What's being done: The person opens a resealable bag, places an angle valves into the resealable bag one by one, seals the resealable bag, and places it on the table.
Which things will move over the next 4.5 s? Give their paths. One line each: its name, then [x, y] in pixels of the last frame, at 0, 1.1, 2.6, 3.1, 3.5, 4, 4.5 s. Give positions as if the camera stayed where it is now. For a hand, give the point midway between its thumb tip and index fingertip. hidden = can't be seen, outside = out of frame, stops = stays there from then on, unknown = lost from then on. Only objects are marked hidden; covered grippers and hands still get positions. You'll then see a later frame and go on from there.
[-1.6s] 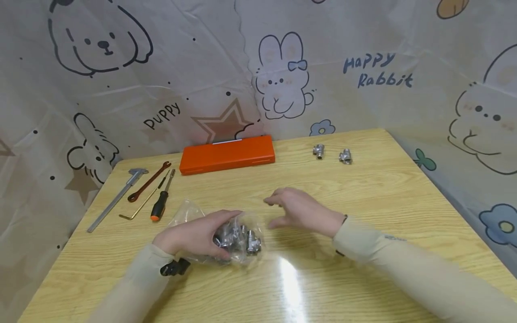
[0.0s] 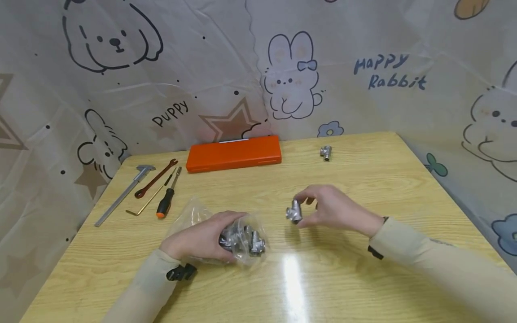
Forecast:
silver angle valve: [326, 153] [326, 153] [326, 153] [320, 155] [313, 156] [285, 194] [248, 235]
right hand: [295, 211] [234, 236] [330, 152] [323, 157] [314, 158] [290, 195] [246, 232]

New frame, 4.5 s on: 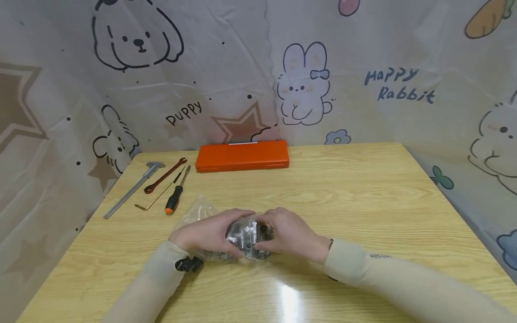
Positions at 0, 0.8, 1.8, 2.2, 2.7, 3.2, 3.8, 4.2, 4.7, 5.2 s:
clear resealable plastic bag: [231, 237] [232, 236] [237, 240] [240, 240] [240, 239] [247, 230] [268, 207] [290, 189] [294, 190] [298, 189]
left hand: [250, 231] [250, 231] [251, 219] [272, 215] [270, 210] [252, 180] [238, 160] [245, 159] [255, 156] [255, 160]
right hand: [255, 232] [262, 234] [253, 259] [254, 260] [264, 256] [288, 228] [315, 177] [327, 152] [326, 152] [336, 156]

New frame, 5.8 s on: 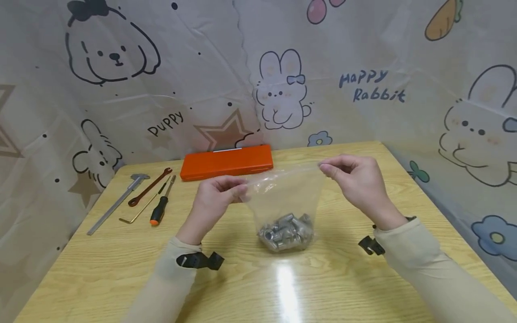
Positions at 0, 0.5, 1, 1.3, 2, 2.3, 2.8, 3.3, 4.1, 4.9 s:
clear resealable plastic bag: [284, 208] [286, 209] [288, 207] [288, 207] [290, 213] stops
right hand: [318, 168] [321, 171] [325, 170] [330, 171] [315, 164] [267, 178] [259, 183] [260, 184] [270, 183] [289, 182]

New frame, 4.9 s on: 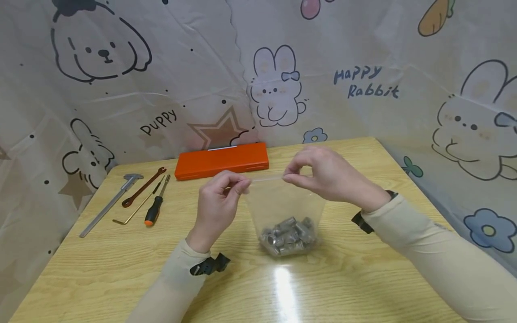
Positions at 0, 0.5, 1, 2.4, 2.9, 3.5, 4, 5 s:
clear resealable plastic bag: [286, 214] [288, 214] [288, 214] [293, 212] [297, 222] [287, 209] [280, 197] [280, 192]
left hand: [250, 182] [250, 182] [250, 182] [251, 181] [250, 190] [254, 167] [253, 170] [263, 184]
right hand: [285, 180] [297, 178] [307, 177] [334, 175] [341, 182] [312, 163] [299, 165] [293, 184]

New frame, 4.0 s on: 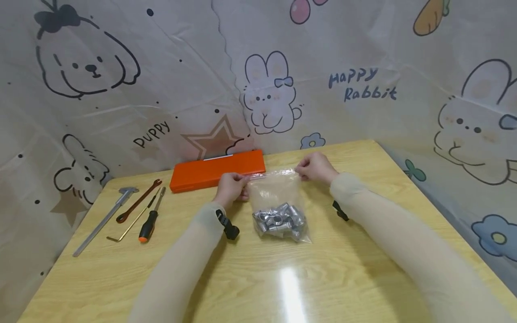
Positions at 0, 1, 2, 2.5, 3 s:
left hand: [249, 178] [259, 193] [262, 201] [262, 195] unknown
right hand: [296, 172] [290, 192] [296, 198] [302, 196] unknown

